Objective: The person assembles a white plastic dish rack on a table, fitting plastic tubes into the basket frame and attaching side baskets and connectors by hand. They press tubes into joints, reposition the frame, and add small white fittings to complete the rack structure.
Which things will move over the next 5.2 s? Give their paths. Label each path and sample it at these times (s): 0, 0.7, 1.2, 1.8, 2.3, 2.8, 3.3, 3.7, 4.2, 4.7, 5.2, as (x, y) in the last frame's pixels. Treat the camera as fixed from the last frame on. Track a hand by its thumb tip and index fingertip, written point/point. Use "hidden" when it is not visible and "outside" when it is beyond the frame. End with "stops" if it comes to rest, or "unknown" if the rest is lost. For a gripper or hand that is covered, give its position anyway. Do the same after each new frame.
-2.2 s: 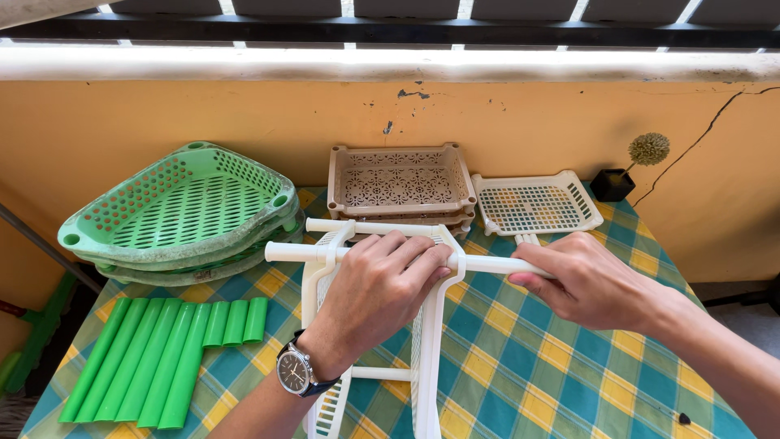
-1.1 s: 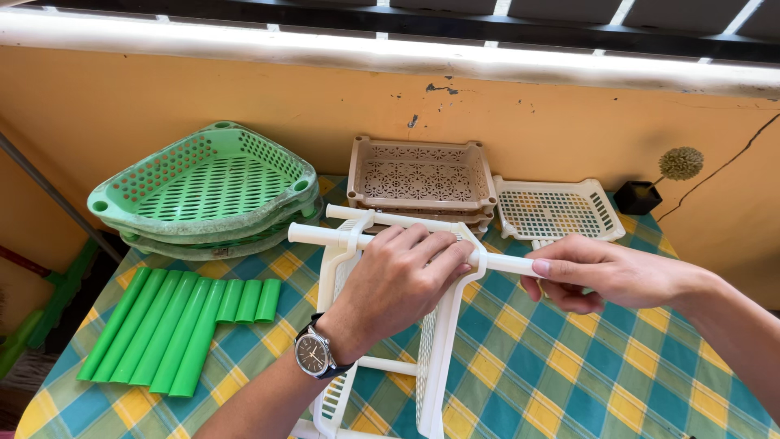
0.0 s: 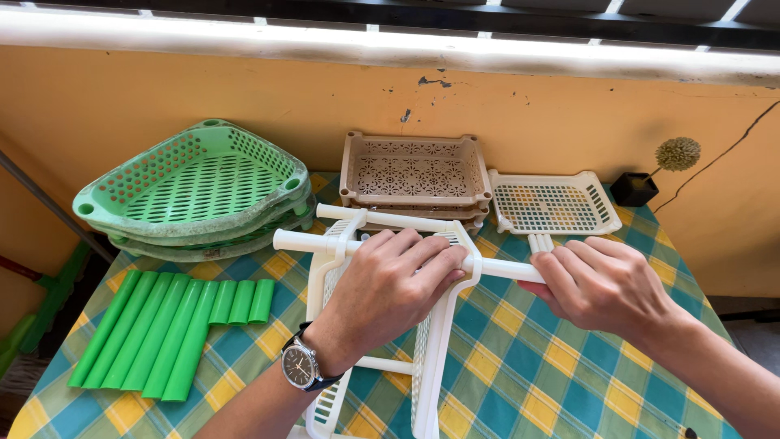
white plastic tube: (529, 272) (525, 274) (526, 282) (528, 281) (529, 287) stops
right hand: (523, 273)/(545, 262) (500, 283)/(513, 286) (508, 289)/(516, 269) (515, 297)/(519, 277) (522, 301)/(533, 295) (521, 286)/(554, 279) (518, 307)/(527, 304) (524, 312)/(539, 307) (546, 287)/(545, 276) (526, 300)/(536, 307) (521, 307)/(543, 295)

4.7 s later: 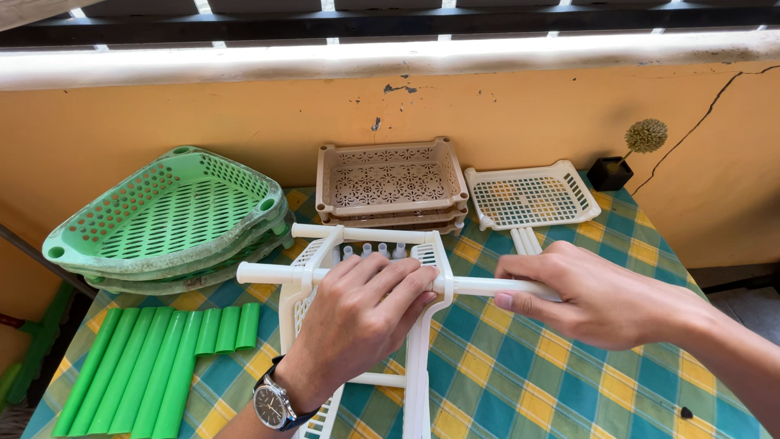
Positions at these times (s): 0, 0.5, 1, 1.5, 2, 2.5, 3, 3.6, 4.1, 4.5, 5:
white plastic two-tier rack: (360, 337) (360, 337) (360, 337) (361, 337) (361, 337) (361, 338) (359, 338) (365, 323) stops
white plastic tube: (506, 288) (504, 290) (504, 291) (506, 292) (508, 293) stops
left hand: (429, 296)/(426, 275) (430, 298)/(428, 275) (431, 302)/(428, 279) (432, 300)/(429, 277) (432, 300)/(429, 277) (434, 305)/(432, 282) (431, 305)/(431, 281) (424, 312)/(426, 280) stops
right hand: (504, 299)/(515, 304) (500, 306)/(521, 292) (508, 283)/(534, 278) (533, 299)/(549, 311) (524, 303)/(540, 285) (527, 294)/(549, 280) (546, 312)/(530, 291) (531, 320)/(537, 295) (548, 301)/(546, 286) (549, 298)/(549, 279) (552, 296)/(553, 280)

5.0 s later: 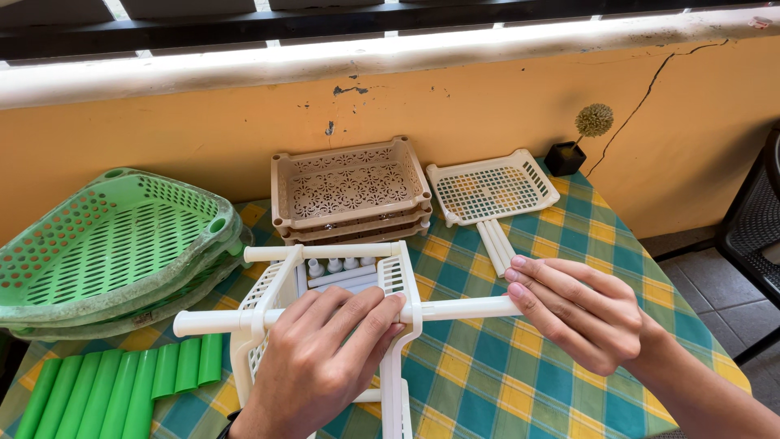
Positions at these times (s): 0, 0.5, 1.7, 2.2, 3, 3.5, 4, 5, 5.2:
white plastic two-tier rack: (324, 349) (324, 349) (322, 341) (322, 337) (326, 345) (320, 367) (323, 365) (320, 368) (322, 374)
white plastic tube: (475, 307) (509, 290) (526, 240) (524, 241) (507, 248) stops
left hand: (392, 330)/(391, 300) (389, 330)/(388, 300) (377, 325)/(381, 297) (376, 325)/(379, 296) (383, 313)/(380, 287) (380, 284)/(375, 266) (379, 277)/(372, 261) (398, 310)/(360, 303) (403, 321)/(362, 315)
right hand: (518, 295)/(517, 279) (522, 304)/(516, 284) (517, 247)/(523, 242) (521, 255)/(522, 245) (523, 238)/(529, 231) (473, 317)/(466, 297) outside/(402, 405) (450, 341)/(447, 297) (422, 324)/(414, 286)

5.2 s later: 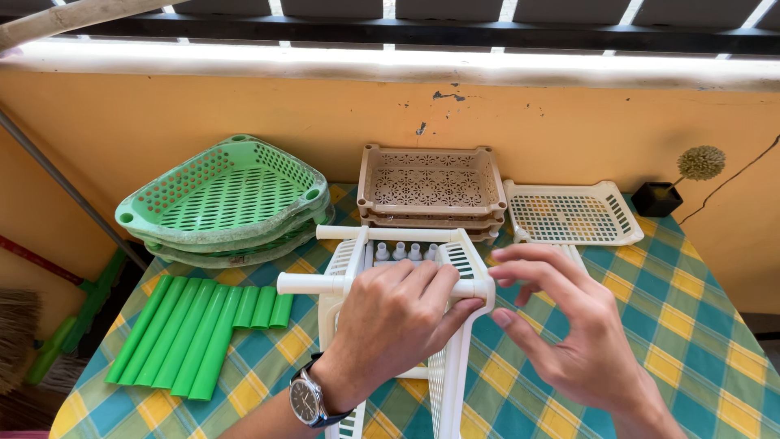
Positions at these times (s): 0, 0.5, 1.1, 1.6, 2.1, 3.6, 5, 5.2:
white plastic two-tier rack: (397, 334) (399, 338) (397, 341) (397, 343) (395, 338) (402, 374) (417, 379) (417, 378)
left hand: (479, 306)/(442, 293) (478, 313)/(445, 302) (477, 316)/(442, 307) (479, 322)/(440, 309) (477, 329)/(439, 300) (424, 327)/(423, 283) (458, 351)/(456, 314) (474, 345)/(452, 318)
right hand: (495, 314)/(495, 277) (476, 309)/(469, 293) (473, 315)/(471, 300) (472, 318)/(480, 305) (483, 321)/(479, 284) (481, 360)/(458, 287) (488, 341)/(484, 311) (479, 328)/(482, 312)

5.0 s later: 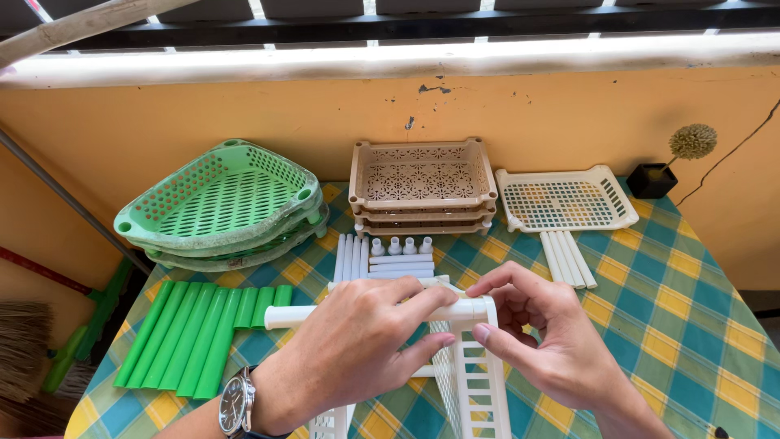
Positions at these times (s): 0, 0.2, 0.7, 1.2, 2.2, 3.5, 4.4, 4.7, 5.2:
white plastic two-tier rack: (408, 371) (408, 370) (411, 369) (413, 370) (413, 369) (409, 361) (417, 368) (421, 379) (411, 345)
left hand: (446, 342)/(443, 306) (462, 335)/(439, 310) (475, 331)/(442, 305) (477, 335)/(440, 308) (477, 334)/(437, 307) (238, 266)/(266, 245) (332, 310)/(356, 295) (336, 315)/(360, 303) (315, 338)/(340, 294)
right hand: (478, 331)/(474, 302) (468, 318)/(472, 303) (469, 314)/(468, 312) (468, 322)/(471, 315) (470, 323)/(476, 319) (488, 350)/(472, 305) (465, 291)/(438, 288) (475, 296)/(454, 304) (489, 346)/(483, 315)

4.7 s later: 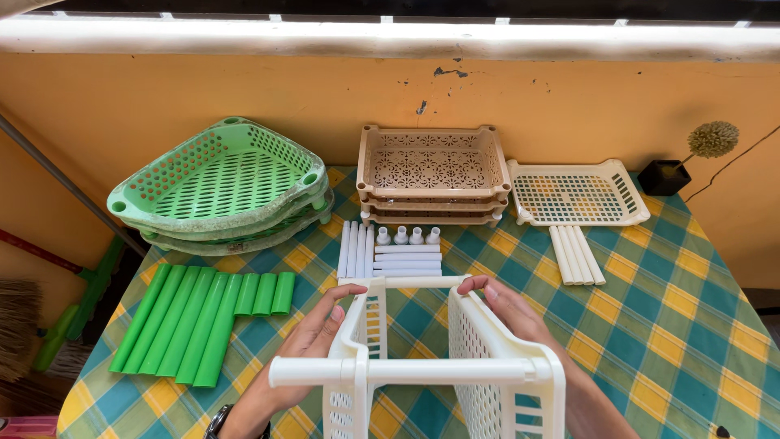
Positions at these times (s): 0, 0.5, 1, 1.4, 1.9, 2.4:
white plastic two-tier rack: (427, 372) (421, 340) (417, 298) (421, 283) (415, 292) (411, 292)
left hand: (341, 305)/(364, 292) (323, 332)/(346, 284) (362, 346)/(337, 302) (361, 350)/(342, 325) (360, 363)/(350, 364) (398, 413)/(379, 425)
right hand: (485, 289)/(462, 295) (501, 343)/(495, 310) (484, 350)/(488, 335) (478, 357)/(482, 346) (466, 377)/(468, 370) (465, 399)/(487, 368)

